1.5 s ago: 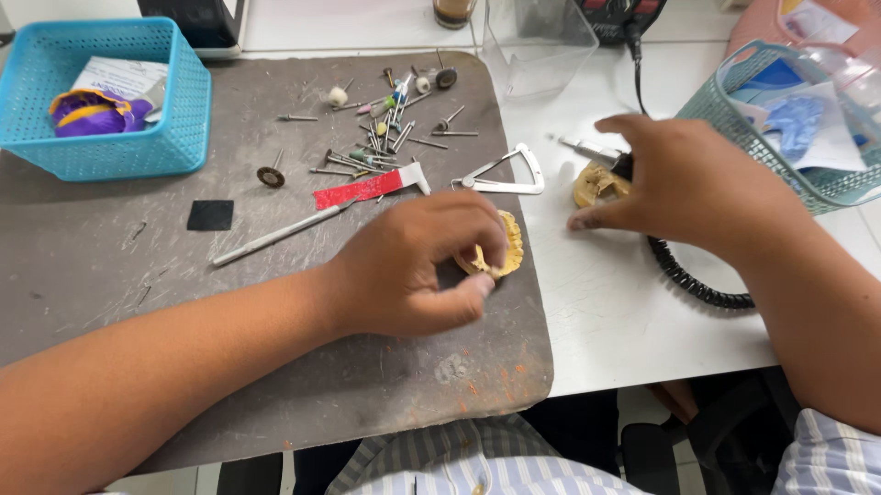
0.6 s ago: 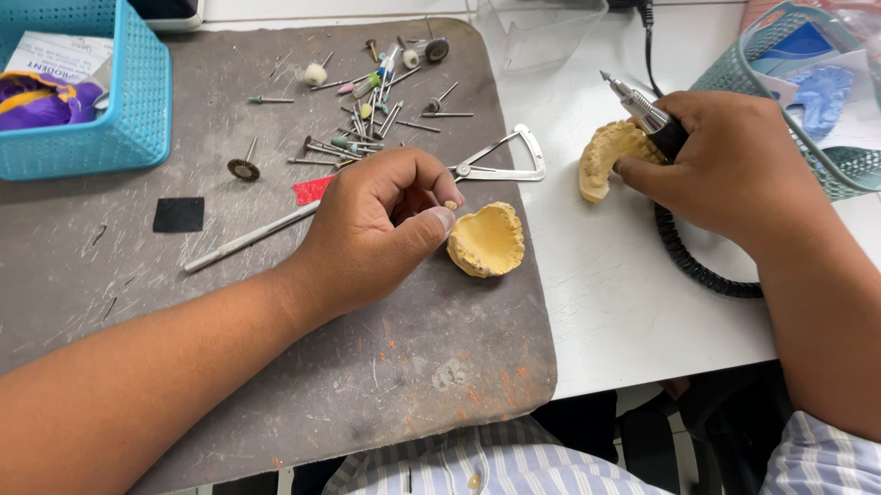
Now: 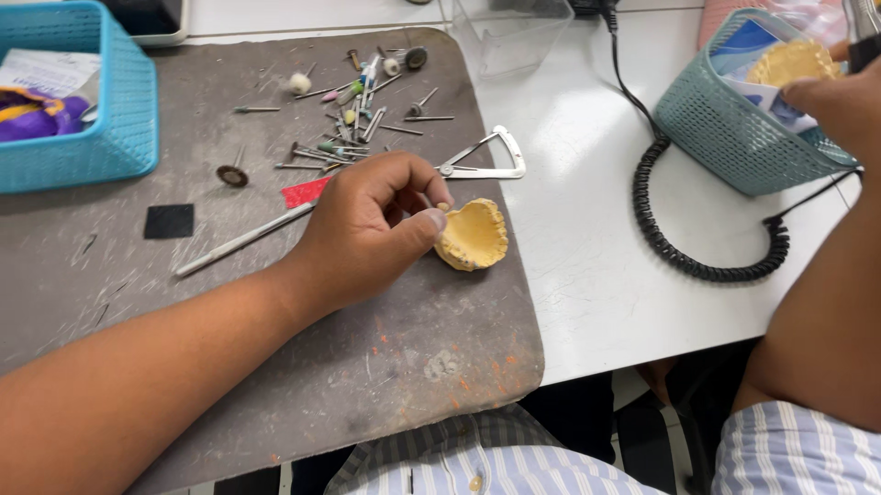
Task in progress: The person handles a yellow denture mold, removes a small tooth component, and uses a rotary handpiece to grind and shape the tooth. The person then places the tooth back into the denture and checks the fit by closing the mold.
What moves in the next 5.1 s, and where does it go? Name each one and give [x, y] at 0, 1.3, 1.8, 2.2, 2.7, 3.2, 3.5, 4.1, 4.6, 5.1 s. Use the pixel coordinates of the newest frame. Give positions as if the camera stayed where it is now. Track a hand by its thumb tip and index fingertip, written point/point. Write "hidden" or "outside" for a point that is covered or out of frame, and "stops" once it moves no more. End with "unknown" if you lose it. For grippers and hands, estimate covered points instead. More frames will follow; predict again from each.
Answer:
small tooth crown: [443, 208] [355, 209] [402, 217] [410, 221] [330, 163] [293, 136] [311, 148] [368, 184] [386, 211] [375, 226]
rotary handpiece with coiled cord: [863, 41] [444, 150] [461, 177] [459, 181] [472, 207] [494, 192] [489, 86] [465, 78] [456, 211] [472, 151]
yellow dental mold with full palate: [472, 235] [472, 235] [472, 235] [472, 235] [472, 235] [484, 203] [464, 95] [428, 89] stops
left hand: [439, 220]/[438, 211] [342, 226]/[304, 213] [385, 233]/[362, 219] [399, 240]/[395, 235] [316, 171]/[327, 176] [272, 143]/[291, 148] [295, 155]/[306, 161] [352, 203]/[364, 192] [378, 239]/[380, 223] [367, 245]/[361, 232]
right hand: [780, 86]/[818, 63] [393, 220]/[385, 196] [425, 232]/[425, 212] [429, 236]/[429, 222] [466, 265]/[436, 191] [474, 238]/[462, 158] [454, 127]/[465, 73] [437, 113]/[458, 118] [402, 219]/[390, 190] [437, 163]/[454, 167]

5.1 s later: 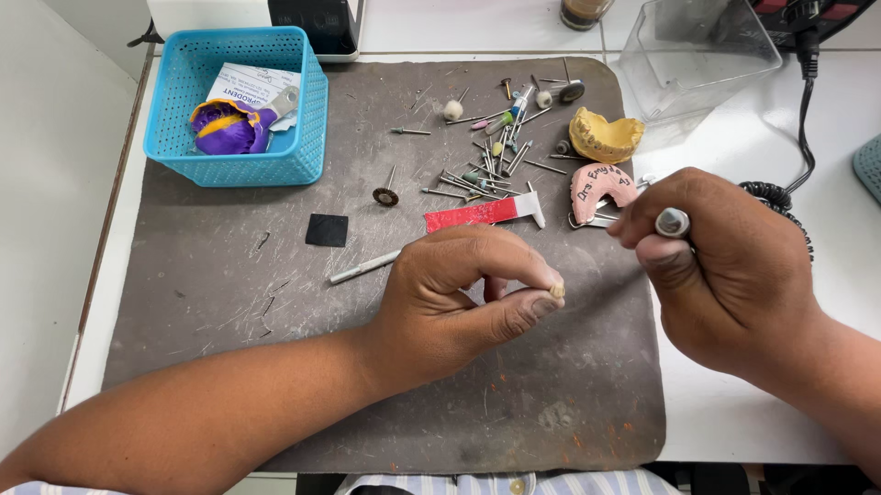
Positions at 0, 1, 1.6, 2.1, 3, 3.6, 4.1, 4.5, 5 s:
rotary handpiece with coiled cord: [674, 224] [614, 271] [614, 276] [606, 276] stops
right hand: [634, 234]/[641, 232] [550, 315]/[634, 280] [552, 321]/[631, 283] [550, 316]/[630, 289] [548, 314]/[624, 285] stops

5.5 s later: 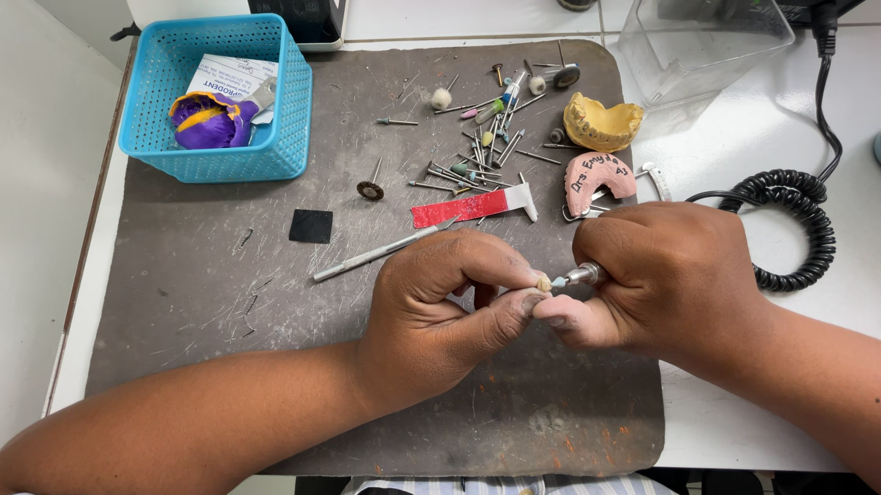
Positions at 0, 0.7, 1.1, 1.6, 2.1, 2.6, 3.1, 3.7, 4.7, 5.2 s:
small tooth crown: [542, 283] [544, 282] [546, 284] [545, 289] [551, 301] [549, 295] [549, 295] [545, 289] [542, 285] [541, 283]

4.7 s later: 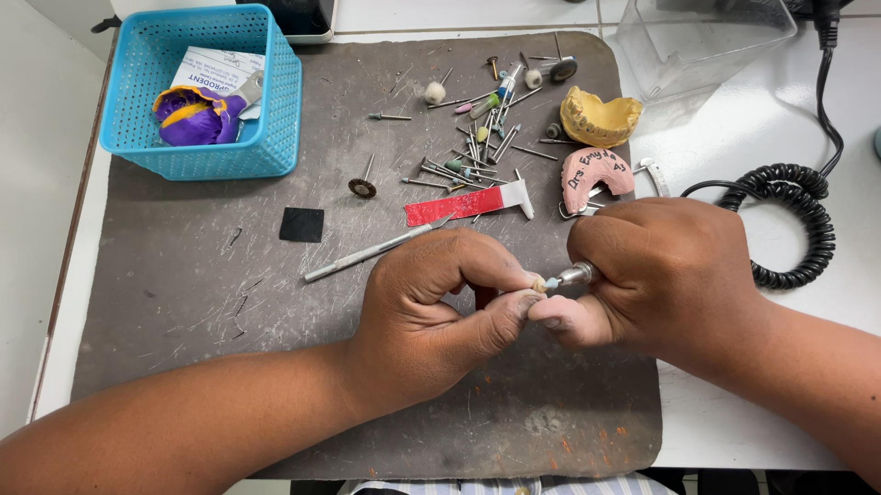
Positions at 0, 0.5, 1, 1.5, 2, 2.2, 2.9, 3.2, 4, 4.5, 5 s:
rotary handpiece with coiled cord: [581, 274] [580, 276] [580, 275] [582, 271] [594, 276] [592, 281] [585, 284] [583, 280] [582, 283] [581, 286] [594, 291]

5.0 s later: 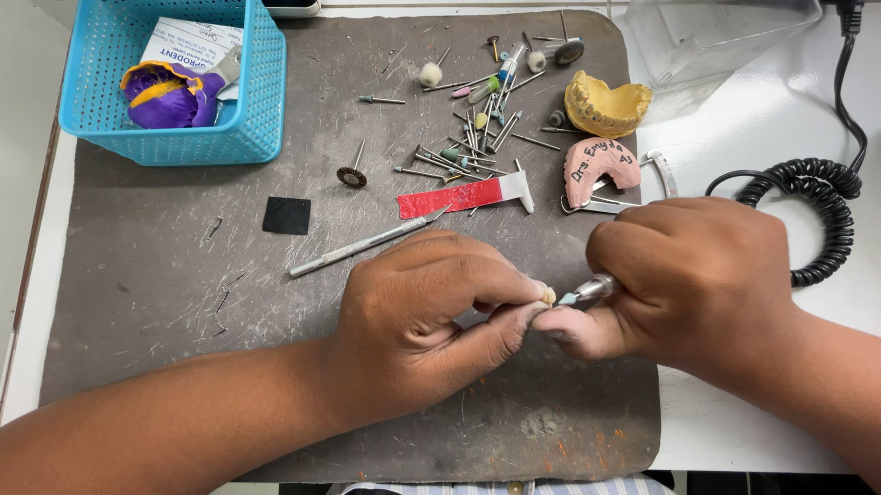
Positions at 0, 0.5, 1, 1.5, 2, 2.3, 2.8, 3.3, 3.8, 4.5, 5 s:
small tooth crown: [548, 296] [549, 299] [549, 299] [545, 303] [538, 301] [537, 301] [537, 297] [536, 297] [528, 297] [522, 292] [517, 289]
rotary handpiece with coiled cord: [600, 286] [593, 283] [592, 287] [597, 289] [587, 285] [586, 283] [583, 289] [587, 291] [577, 288] [572, 288] [568, 286]
left hand: [530, 324]/[533, 296] [526, 331]/[535, 300] [525, 325]/[535, 302] [522, 334]/[517, 305] [525, 330]/[519, 299] [524, 329]/[518, 299] [528, 325]/[523, 296] [522, 327]/[515, 305] [516, 327]/[511, 302] [510, 322]/[504, 297] [508, 326]/[501, 296]

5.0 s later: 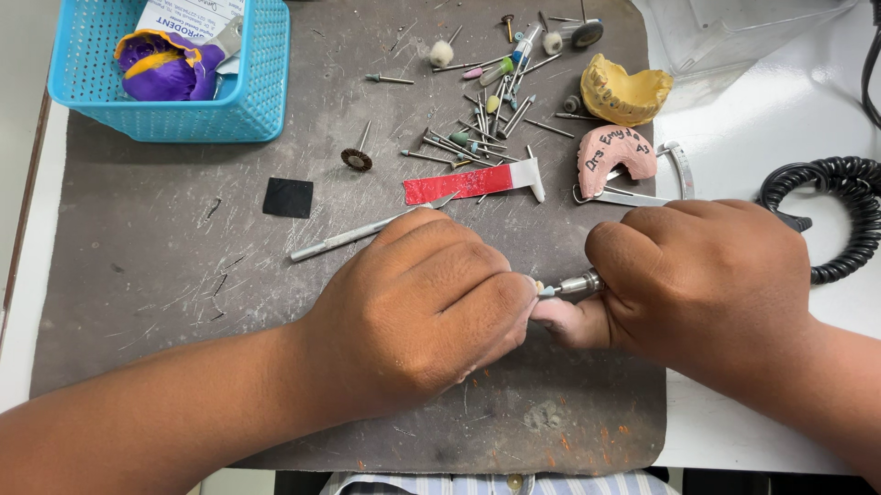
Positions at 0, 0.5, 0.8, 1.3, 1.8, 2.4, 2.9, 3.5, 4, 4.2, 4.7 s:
small tooth crown: [538, 286] [537, 285] [537, 283] [538, 283] [540, 285] [542, 288] [542, 289] [544, 288] [558, 281] stops
rotary handpiece with coiled cord: [585, 283] [586, 281] [586, 277] [587, 277] [586, 280] [589, 281] [588, 284] [593, 282] [610, 271] stops
left hand: [525, 324]/[522, 294] [517, 319]/[519, 294] [519, 311]/[525, 286] [509, 309]/[523, 285] [526, 319]/[524, 297] [530, 321]/[525, 295] [529, 325]/[524, 294] [533, 315]/[524, 297] [543, 316]/[534, 297] stops
right hand: [533, 315]/[648, 289] [535, 310]/[645, 287] [533, 306]/[645, 287] [534, 305]/[648, 286] [533, 310]/[651, 288] [534, 317]/[651, 291] [539, 317]/[650, 291] [534, 315]/[653, 289] [541, 323]/[638, 272] [541, 324]/[642, 278] [540, 323]/[643, 279]

